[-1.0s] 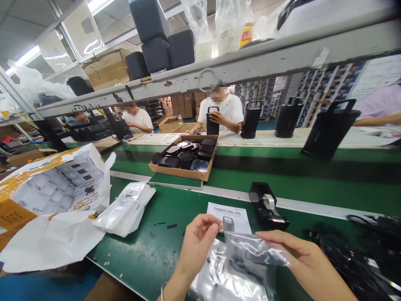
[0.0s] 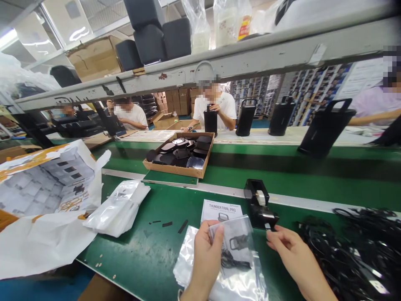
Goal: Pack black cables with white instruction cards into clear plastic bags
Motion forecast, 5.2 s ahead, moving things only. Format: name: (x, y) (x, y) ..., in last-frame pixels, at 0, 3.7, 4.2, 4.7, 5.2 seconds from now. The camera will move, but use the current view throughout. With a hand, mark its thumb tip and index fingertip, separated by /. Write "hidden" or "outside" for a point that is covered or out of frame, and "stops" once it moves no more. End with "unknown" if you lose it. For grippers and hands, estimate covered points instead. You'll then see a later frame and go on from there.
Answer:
white instruction card: (222, 214) hidden (217, 256) (210, 252) (213, 255)
left hand: (224, 224)/(223, 229) (247, 297)/outside (243, 283)/(248, 292) (240, 280)/(245, 286) (241, 270)/(243, 279)

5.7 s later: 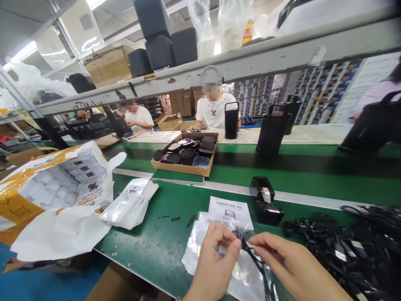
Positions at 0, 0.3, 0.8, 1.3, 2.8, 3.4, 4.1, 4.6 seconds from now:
white instruction card: (210, 236) (201, 243) (225, 256) (240, 269) (240, 248) (240, 244) (197, 270) hidden
clear plastic bag: (229, 251) (220, 255) (228, 247) (246, 260) (240, 246) (240, 243) (197, 269) hidden
coiled black cable: (252, 254) (235, 242) (229, 253) (242, 268) (241, 255) (242, 254) (200, 279) hidden
left hand: (238, 241)/(239, 248) (238, 244)/(239, 252) (212, 229)/(214, 212) (232, 231)/(244, 245) (230, 220)/(231, 228) (228, 222)/(230, 230) (194, 242)/(192, 250) (167, 271)/(169, 264)
right hand: (252, 245)/(247, 252) (239, 238)/(234, 249) (234, 227)/(236, 236) (274, 248)/(276, 242) (270, 203)/(270, 210) (256, 243)/(261, 258) (243, 244)/(243, 245) (236, 227)/(227, 213)

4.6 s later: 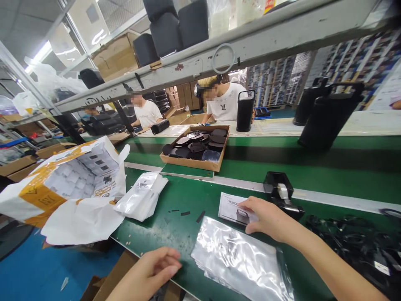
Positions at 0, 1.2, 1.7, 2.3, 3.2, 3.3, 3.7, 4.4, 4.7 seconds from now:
white instruction card: (237, 210) hidden hidden (231, 251) (224, 247) (226, 246) (223, 246) (233, 256) (249, 258)
clear plastic bag: (241, 258) (242, 260) (239, 252) (239, 256) (246, 258) (246, 259) (242, 261) (240, 256) (251, 250)
coiled black cable: hidden hidden hidden hidden hidden hidden (266, 261) (240, 250) (257, 272)
left hand: (177, 266)/(180, 258) (257, 266)/(263, 276) (258, 273)/(265, 278) (275, 279)/(282, 286) (261, 257)/(261, 264) (264, 261)/(265, 269) (258, 257)/(260, 263) (234, 219)/(234, 224) (239, 253)/(237, 199)

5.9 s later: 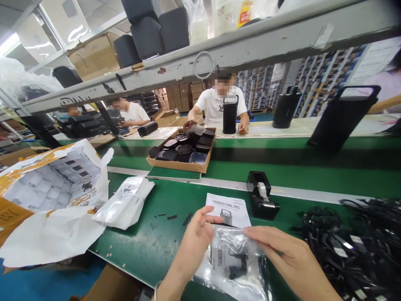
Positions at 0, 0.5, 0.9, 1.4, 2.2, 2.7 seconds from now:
white instruction card: (231, 258) (229, 247) (226, 243) (230, 241) (189, 269) hidden
clear plastic bag: (234, 254) (231, 246) (229, 241) (233, 240) (191, 269) hidden
coiled black cable: (238, 267) (235, 259) (233, 257) (237, 254) (195, 284) hidden
left hand: (214, 222)/(215, 210) (221, 223)/(221, 231) (218, 221)/(220, 229) (221, 223)/(222, 234) (184, 241)/(181, 255) (152, 278)/(154, 278)
right hand: (258, 241)/(245, 237) (266, 195)/(272, 209) (265, 210)/(264, 217) (250, 248)/(252, 266) (237, 251)/(236, 247) (238, 228)/(228, 211)

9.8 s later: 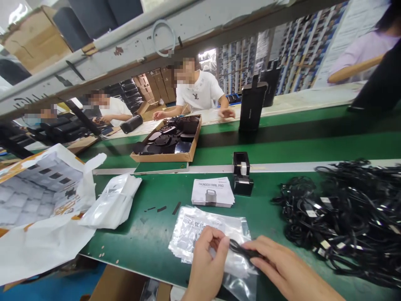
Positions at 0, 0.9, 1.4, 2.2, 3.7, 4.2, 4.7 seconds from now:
white instruction card: (200, 231) (190, 223) (211, 235) (218, 233) (221, 233) (180, 240) hidden
clear plastic bag: (213, 238) (192, 215) (217, 228) (221, 231) (223, 230) (180, 238) hidden
coiled black cable: (244, 251) (194, 229) (216, 236) (222, 238) (221, 244) (185, 246) hidden
left hand: (225, 237)/(227, 244) (177, 204)/(183, 179) (199, 204)/(212, 209) (195, 205)/(201, 193) (213, 218)/(217, 223) (170, 217)/(172, 219) (126, 279)/(131, 271)
right hand: (252, 254)/(243, 253) (186, 203)/(199, 212) (240, 210)/(236, 199) (243, 211)/(233, 215) (215, 216)/(228, 240) (233, 230)/(237, 238) (217, 204)/(208, 193)

